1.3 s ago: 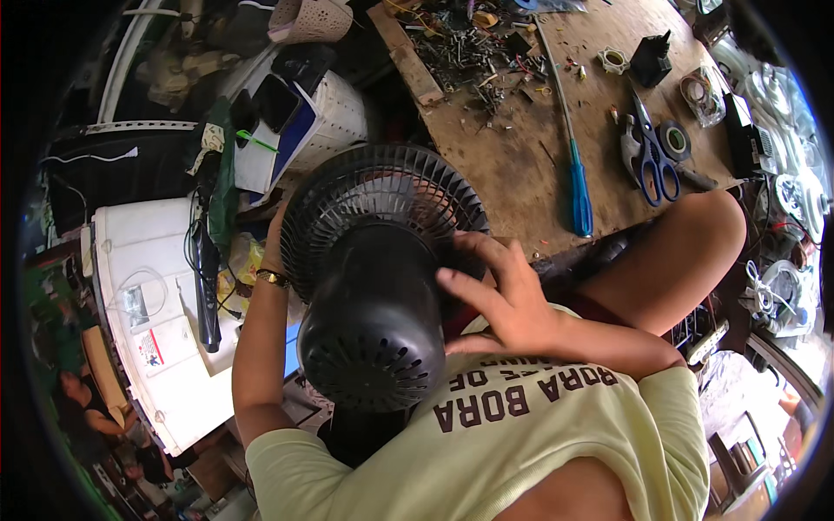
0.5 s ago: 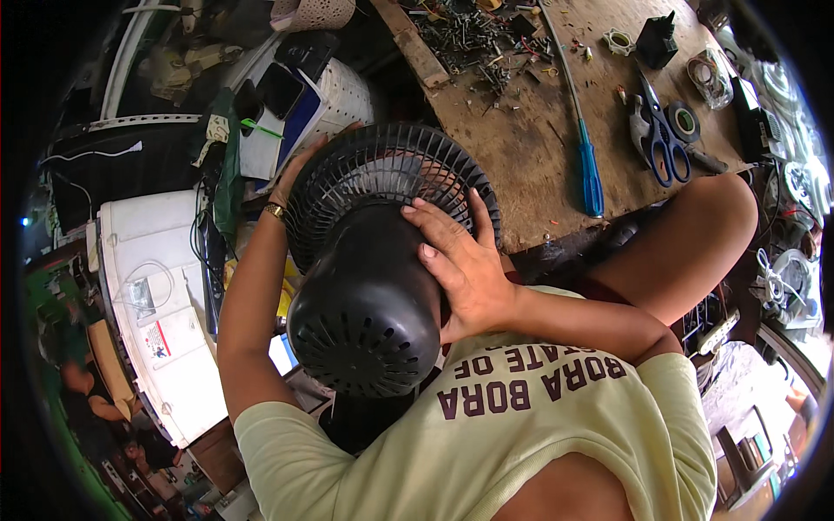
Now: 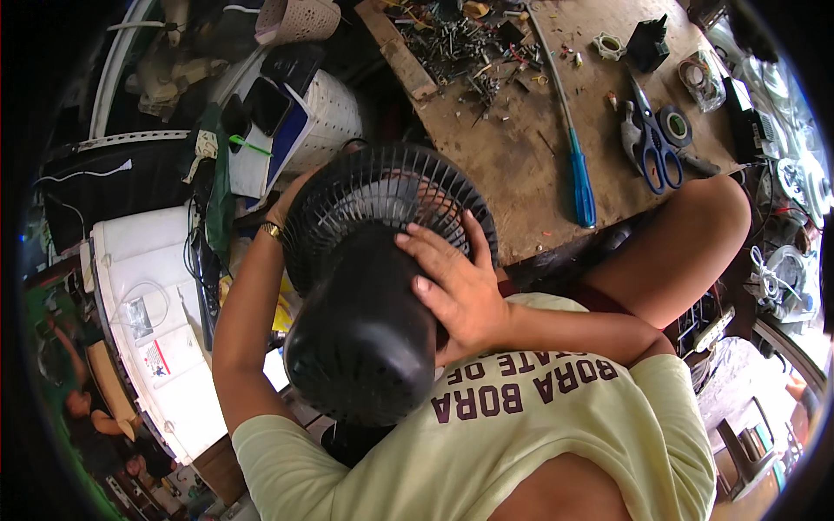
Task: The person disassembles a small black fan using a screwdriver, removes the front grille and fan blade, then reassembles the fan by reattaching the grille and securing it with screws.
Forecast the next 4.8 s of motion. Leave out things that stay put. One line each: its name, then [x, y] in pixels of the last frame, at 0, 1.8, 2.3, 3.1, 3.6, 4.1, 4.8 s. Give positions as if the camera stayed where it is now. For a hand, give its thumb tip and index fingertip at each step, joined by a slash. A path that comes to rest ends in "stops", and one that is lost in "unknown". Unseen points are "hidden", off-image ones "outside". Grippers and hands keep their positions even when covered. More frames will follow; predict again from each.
small black fan: [369, 287] [392, 272] [396, 285] [401, 261] [400, 264] [401, 269] [399, 260]
left hand: [323, 157]/[357, 159] [366, 149]/[376, 134] [383, 201]/[405, 174] [391, 171]/[410, 155] [390, 168]/[409, 152] [389, 163]/[408, 148] [388, 156]/[412, 142]
right hand: [413, 368]/[402, 279] [445, 346]/[426, 250] [509, 53]/[503, 38] [458, 59]/[452, 52] [456, 51]/[448, 49] [454, 54]/[449, 46] [633, 212]/[634, 214]

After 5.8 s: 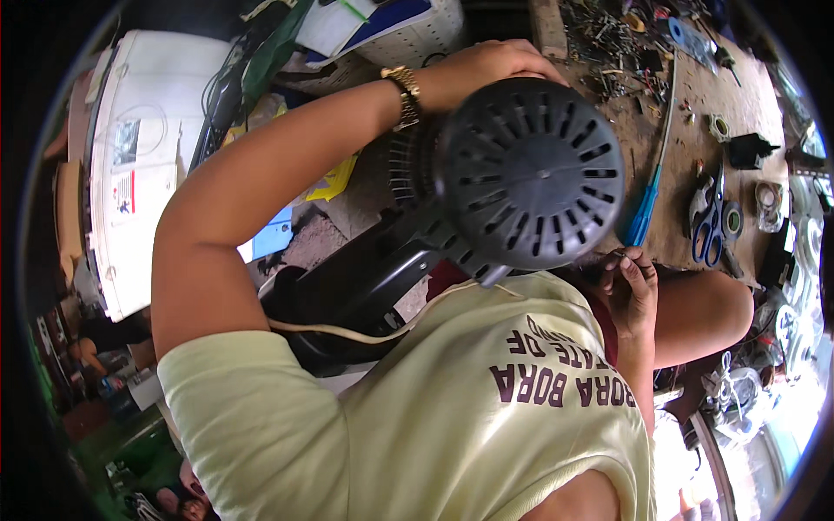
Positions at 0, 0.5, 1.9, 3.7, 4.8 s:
small black fan: [476, 189] [478, 204] [482, 193] hidden [506, 203]
long blue-handled screwdriver: [658, 167] [658, 167] [658, 167] [783, 334] [760, 275]
small metal screw: [622, 255] [620, 230] [598, 213] [612, 201] hidden
left hand: [542, 86]/[558, 86] [527, 92]/[552, 90] [527, 94]/[548, 95] unknown
right hand: [624, 260]/[624, 258] [625, 233]/[623, 232] [599, 216]/[606, 217] unknown

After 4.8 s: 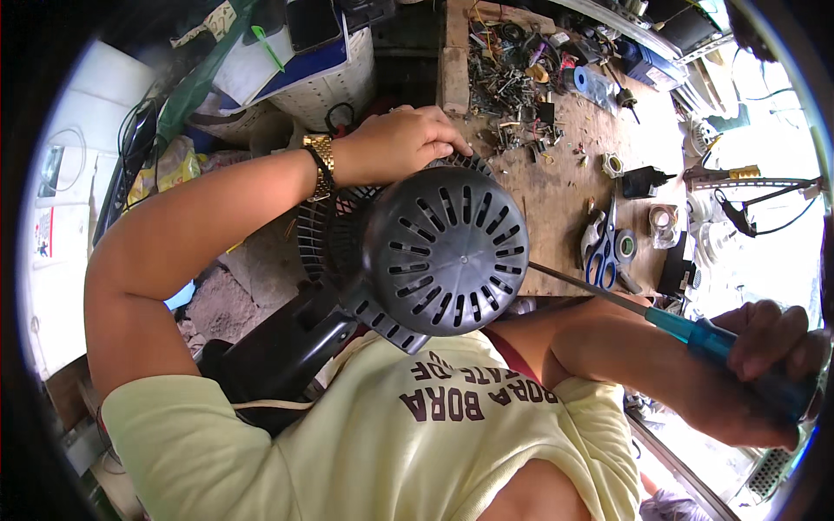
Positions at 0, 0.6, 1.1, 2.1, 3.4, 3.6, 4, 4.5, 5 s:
small black fan: [404, 260] [400, 253] [398, 251] [398, 243] [403, 258] [401, 259] [406, 261] [400, 261] [394, 256]
long blue-handled screwdriver: [648, 314] [651, 313] [641, 312] [645, 319] [634, 339] [625, 348] [629, 346] [632, 357] [633, 362]
left hand: [446, 152]/[462, 155] [449, 149]/[464, 153] [449, 150]/[464, 153] [448, 150]/[454, 138] [321, 185]/[345, 183] [318, 182]/[347, 194] [320, 185]/[345, 194] [317, 282]/[333, 247] [315, 271]/[328, 244]

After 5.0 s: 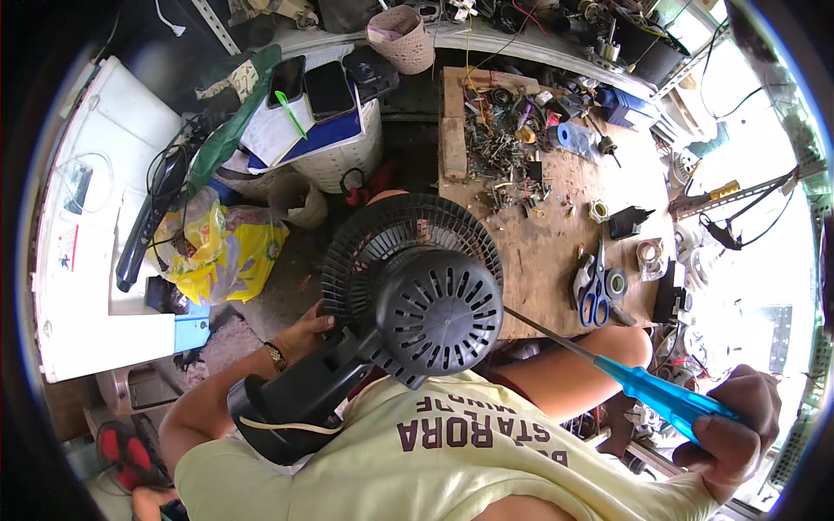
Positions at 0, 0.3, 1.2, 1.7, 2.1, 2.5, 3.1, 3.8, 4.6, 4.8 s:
right hand: [665, 451]/[703, 421] [668, 448]/[699, 424] [643, 461]/[683, 440] [640, 452]/[683, 433] [662, 429]/[710, 403] [662, 455]/[712, 422] [655, 449]/[701, 417] [662, 446]/[699, 426] [658, 456]/[710, 413] [653, 461]/[692, 431]

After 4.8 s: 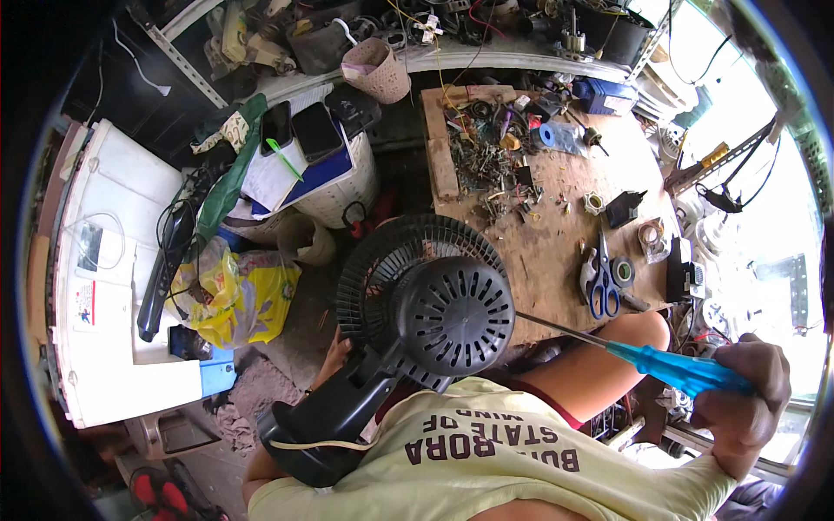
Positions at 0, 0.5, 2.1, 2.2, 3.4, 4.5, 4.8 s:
small black fan: [418, 317] [420, 312] [464, 307] [463, 304] [469, 312] stops
long blue-handled screwdriver: [609, 345] [610, 342] [644, 367] [647, 359] hidden [569, 183] [566, 181]
left hand: [350, 342]/[357, 318] [342, 332]/[348, 309] [394, 302]/[394, 269] [394, 302]/[398, 269] [411, 270]/[409, 247] [407, 268]/[412, 253] [409, 268]/[413, 252]
right hand: [672, 441]/[706, 404] [688, 400]/[706, 342] [733, 446]/[752, 417] [734, 443]/[751, 410] unknown

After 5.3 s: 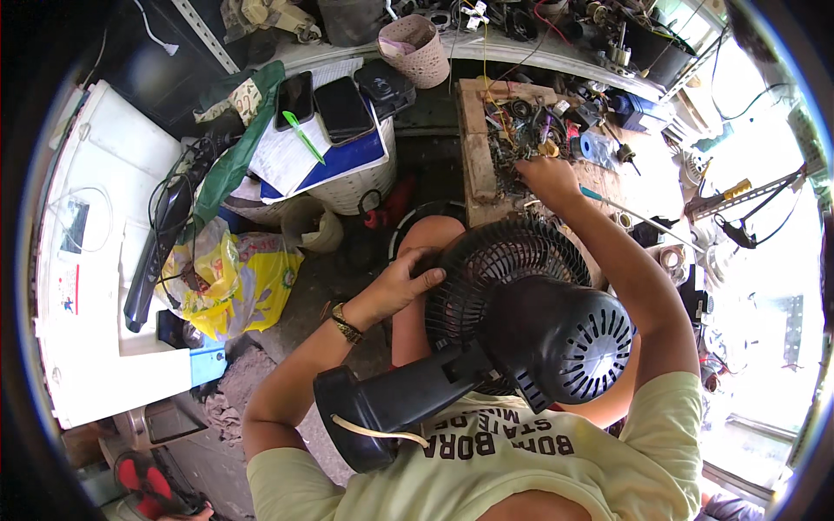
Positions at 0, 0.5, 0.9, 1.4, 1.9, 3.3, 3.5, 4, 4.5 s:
long blue-handled screwdriver: [603, 199] [602, 195] [600, 195] [597, 212] [575, 224] hidden hidden hidden hidden
left hand: [442, 273]/[441, 254] [440, 292]/[443, 253] [422, 301]/[438, 252] [431, 233]/[429, 197] [457, 166]/[455, 152] [516, 159]/[519, 155] [524, 156]/[530, 157] stops
right hand: [528, 176]/[525, 172] [529, 179]/[522, 174] [529, 174]/[523, 168] [510, 165]/[512, 158] [466, 160]/[468, 154] [562, 143]/[567, 132] [568, 156]/[572, 144] [558, 159]/[563, 149] [572, 153]/[573, 149]

